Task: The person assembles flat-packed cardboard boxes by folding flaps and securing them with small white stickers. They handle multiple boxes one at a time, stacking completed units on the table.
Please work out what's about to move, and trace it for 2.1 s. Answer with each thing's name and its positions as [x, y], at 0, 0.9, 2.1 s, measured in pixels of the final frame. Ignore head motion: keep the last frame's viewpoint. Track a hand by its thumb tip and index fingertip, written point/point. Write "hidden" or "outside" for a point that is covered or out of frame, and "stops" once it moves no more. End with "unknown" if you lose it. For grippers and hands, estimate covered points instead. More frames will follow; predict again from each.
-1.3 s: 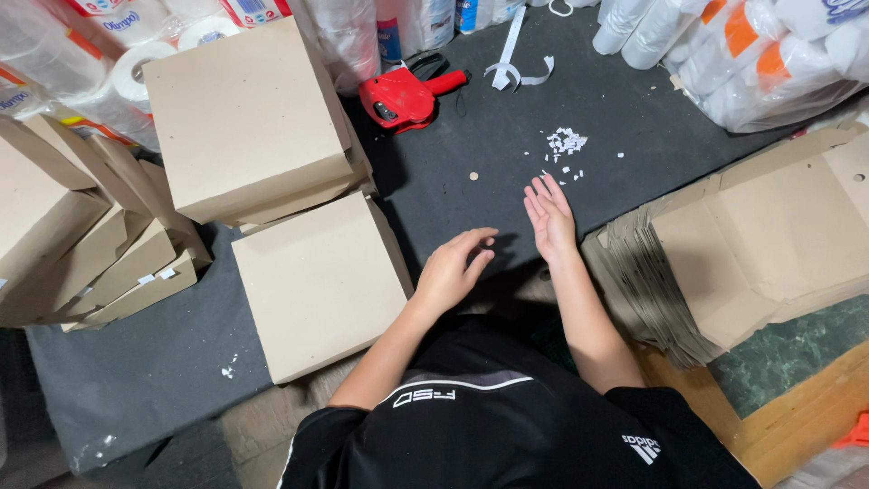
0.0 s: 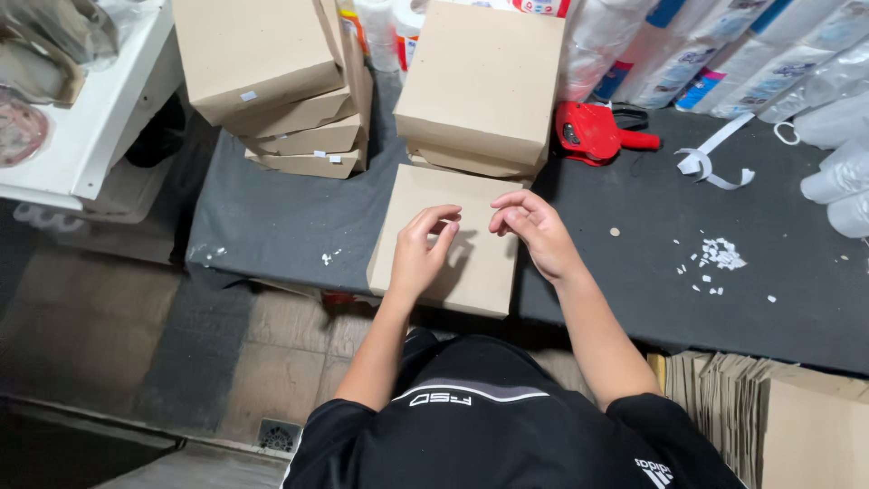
folded cardboard box with white sticker: [258, 54] [258, 54] [302, 124]
left hand: [455, 224]/[460, 209] [234, 144]/[175, 106] [181, 172]/[128, 122]
right hand: [507, 212]/[496, 201] [326, 93]/[330, 57] [324, 117]/[339, 64]

